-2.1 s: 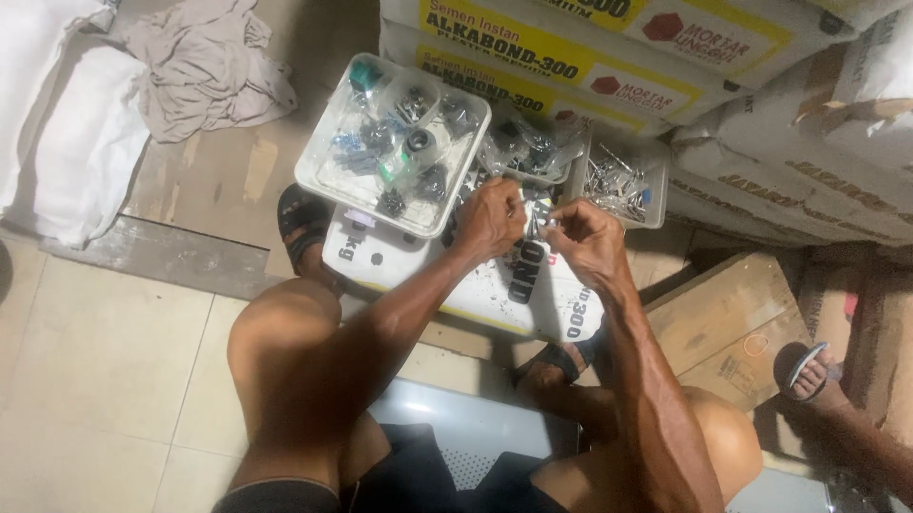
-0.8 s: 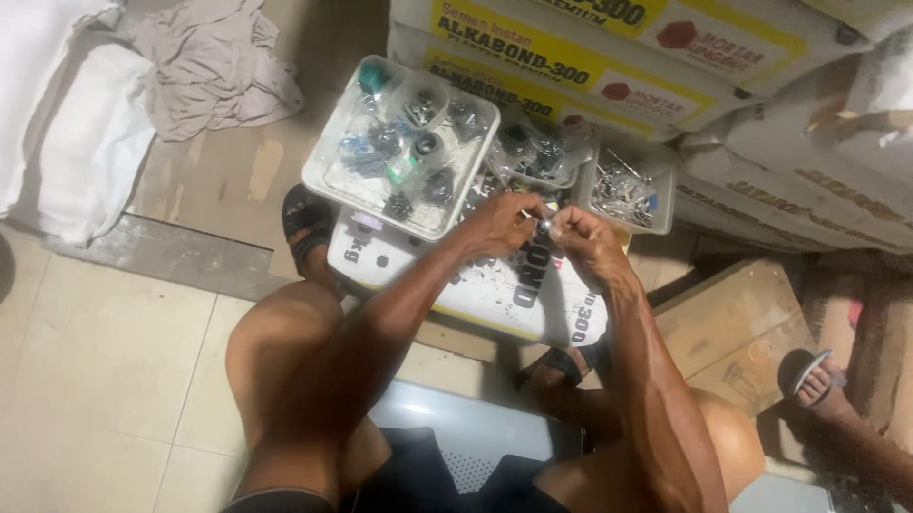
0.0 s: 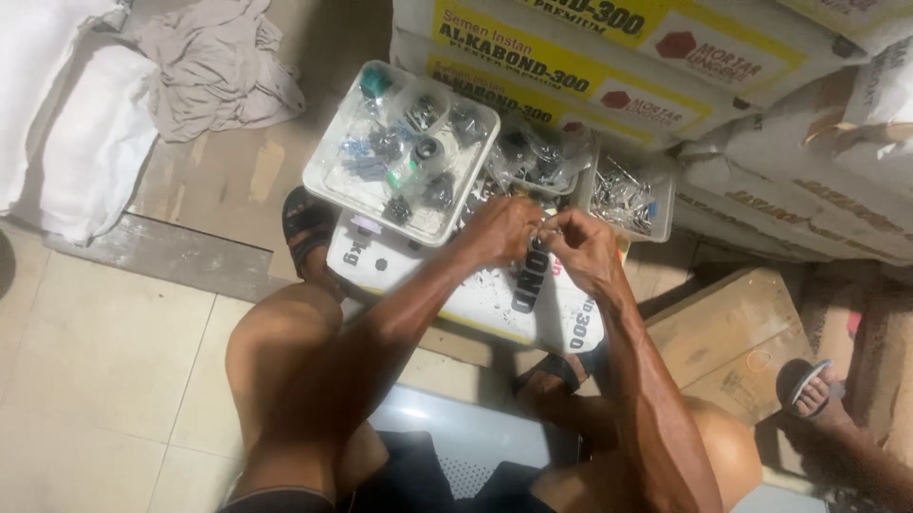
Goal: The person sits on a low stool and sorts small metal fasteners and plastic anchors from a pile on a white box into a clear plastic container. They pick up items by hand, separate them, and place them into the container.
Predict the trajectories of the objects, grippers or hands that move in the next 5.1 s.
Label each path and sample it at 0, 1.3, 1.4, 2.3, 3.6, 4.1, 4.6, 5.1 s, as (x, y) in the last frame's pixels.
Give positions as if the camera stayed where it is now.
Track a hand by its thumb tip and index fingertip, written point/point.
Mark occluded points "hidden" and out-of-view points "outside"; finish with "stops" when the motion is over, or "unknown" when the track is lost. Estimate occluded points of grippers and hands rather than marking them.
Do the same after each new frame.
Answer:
small silver screw: hidden (519, 185) (513, 183) (553, 219) hidden hidden hidden hidden
small silver screw: hidden hidden hidden hidden hidden hidden (520, 208) (555, 225)
left hand: (529, 234)/(529, 238) (523, 187)/(536, 181) (520, 190)/(532, 185) (542, 220)/(540, 227) (503, 252)/(498, 259) (500, 259)/(498, 262) (509, 222)/(511, 207) (528, 234)/(528, 243)
right hand: (543, 239)/(541, 229) (506, 240)/(514, 227) (506, 239)/(514, 227) (562, 229)/(562, 218) (555, 265)/(562, 246) (509, 219)/(509, 194) (525, 214)/(525, 210) (567, 233)/(562, 222)

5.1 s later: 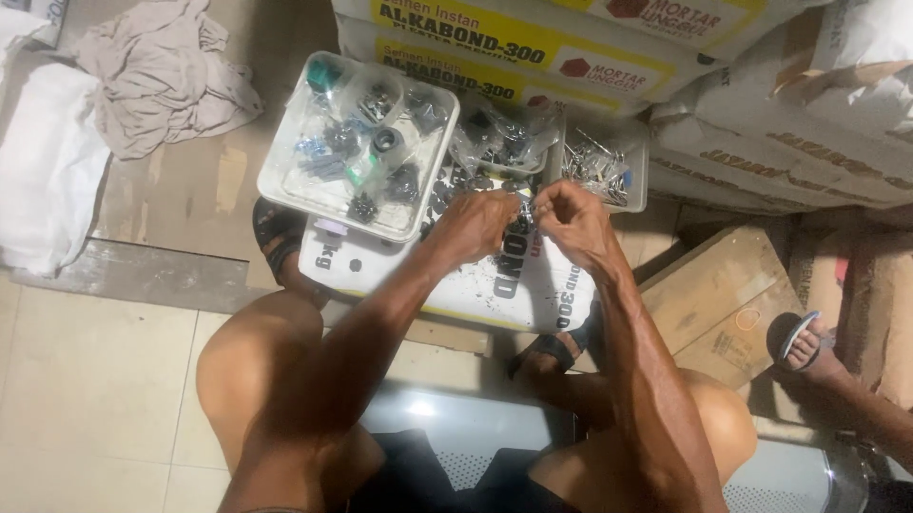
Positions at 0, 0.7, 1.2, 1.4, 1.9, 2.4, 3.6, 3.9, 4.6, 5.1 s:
pile of small dark washers: (456, 185) (456, 185) (456, 185) (456, 185) (459, 200) (482, 214) (483, 229) (502, 227) (497, 204) (491, 232)
small silver screw: (528, 208) (530, 226) hidden hidden hidden hidden hidden hidden hidden hidden
left hand: (502, 220)/(502, 229) (514, 216)/(513, 216) (482, 243)/(476, 220) (456, 303)/(422, 258) (465, 265)/(453, 217) (475, 248)/(458, 187) (462, 243)/(461, 203) (492, 251)/(499, 214) (490, 215)/(481, 183) (488, 254)/(489, 223)
right hand: (541, 216)/(535, 204) (521, 231)/(525, 226) (542, 237)/(543, 225) (521, 217)/(523, 208) (476, 220)/(477, 194) (495, 232)/(494, 189) (492, 240)/(490, 230) (533, 229)/(529, 215) (509, 226)/(525, 187) (497, 252)/(497, 224)

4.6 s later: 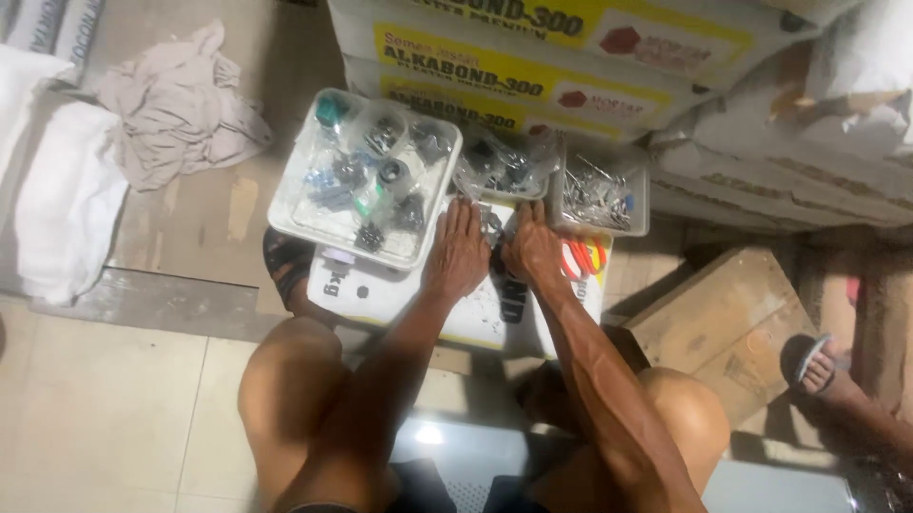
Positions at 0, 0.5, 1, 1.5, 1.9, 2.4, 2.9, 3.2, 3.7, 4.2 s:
pile of small dark washers: (492, 229) (488, 255) (504, 250) stops
small silver screw: hidden hidden hidden hidden (507, 233) (528, 244) (536, 241) (531, 244) (532, 232) (530, 220)
left hand: (487, 239)/(477, 209) (485, 278)/(485, 247) (486, 266)/(494, 239) (502, 249)/(498, 250) (497, 232)/(498, 238) (485, 262)/(481, 256) (508, 234)/(510, 229) (520, 236)/(514, 223) (519, 226)/(513, 213) (523, 222)/(529, 219)
right hand: (506, 249)/(521, 211) (495, 275)/(494, 247) (531, 275)/(531, 251) (521, 259)/(525, 249) (511, 242)/(509, 233) (529, 250)/(519, 237) (548, 237)/(545, 230) (545, 261)/(539, 239) (552, 244)/(541, 230) (533, 225)/(542, 202)

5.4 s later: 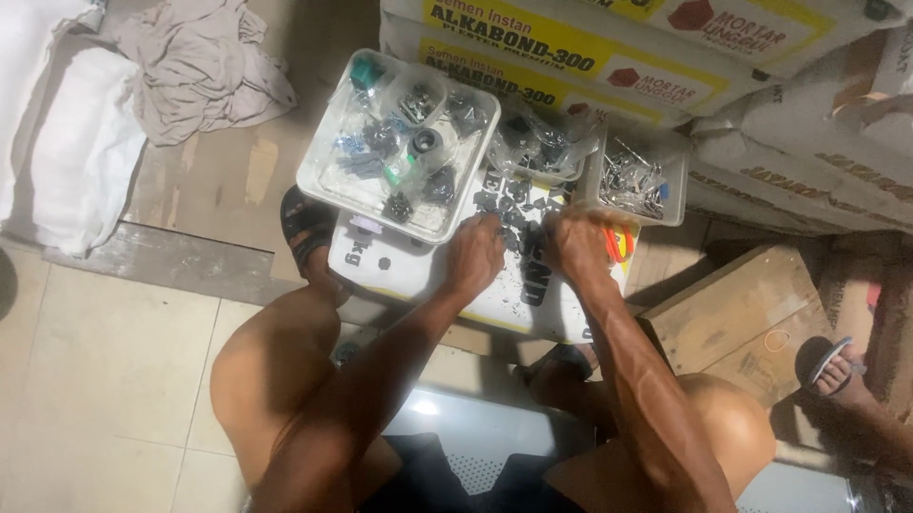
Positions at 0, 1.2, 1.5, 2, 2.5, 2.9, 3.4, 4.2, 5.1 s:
left hand: (496, 240)/(497, 235) (504, 212)/(511, 202) (511, 217)/(518, 211) (519, 226)/(528, 223) (515, 234)/(515, 230) (504, 247)/(509, 238) (501, 234)/(505, 238) (517, 223)/(522, 222) (490, 235)/(489, 237)
right hand: (553, 240)/(556, 244) (535, 232)/(526, 219) (539, 236)/(528, 226) (530, 238)/(532, 229) (548, 205)/(545, 200) (554, 254)/(549, 245) (549, 264)/(561, 257) (534, 249)/(535, 253) (531, 213)/(539, 211)

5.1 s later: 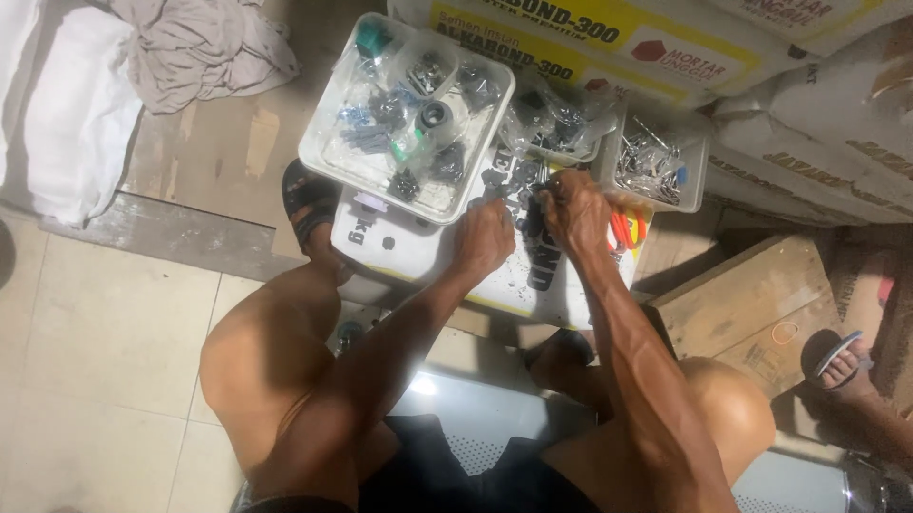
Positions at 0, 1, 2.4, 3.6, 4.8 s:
left hand: (501, 217)/(501, 218) (508, 213)/(517, 213) (522, 207)/(525, 204) (509, 234)/(509, 232) (512, 222)/(522, 220)
right hand: (545, 195)/(553, 192) (563, 222)/(569, 218) (537, 217)/(531, 210) (545, 194)/(548, 191) (565, 246)/(573, 220)

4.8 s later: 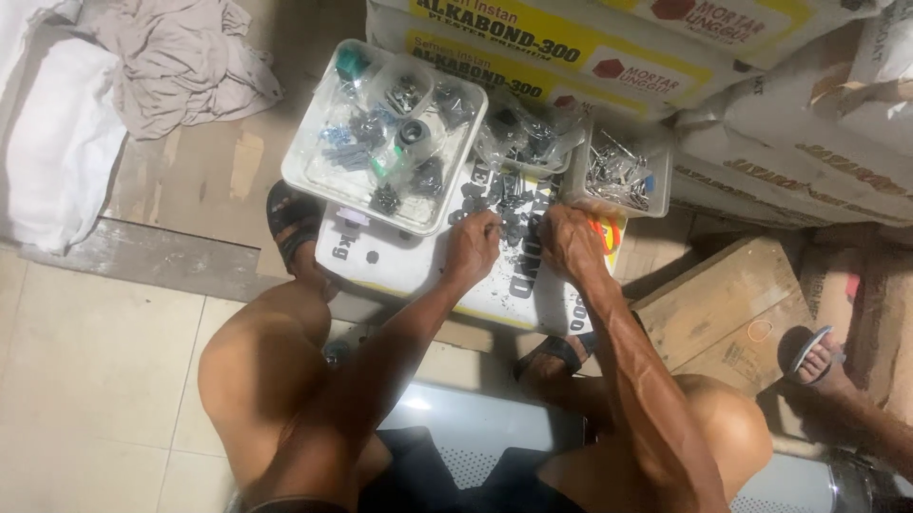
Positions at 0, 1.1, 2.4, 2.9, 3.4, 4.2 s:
left hand: (492, 231)/(501, 230) (505, 216)/(508, 214) (484, 235)/(486, 236) (481, 221)/(487, 223) (492, 220)/(496, 215) (492, 219)/(496, 215)
right hand: (545, 254)/(550, 228) (513, 227)/(512, 214) (562, 228)/(559, 228) (529, 230)/(532, 224) (528, 238)/(524, 229) (520, 229)/(513, 224)

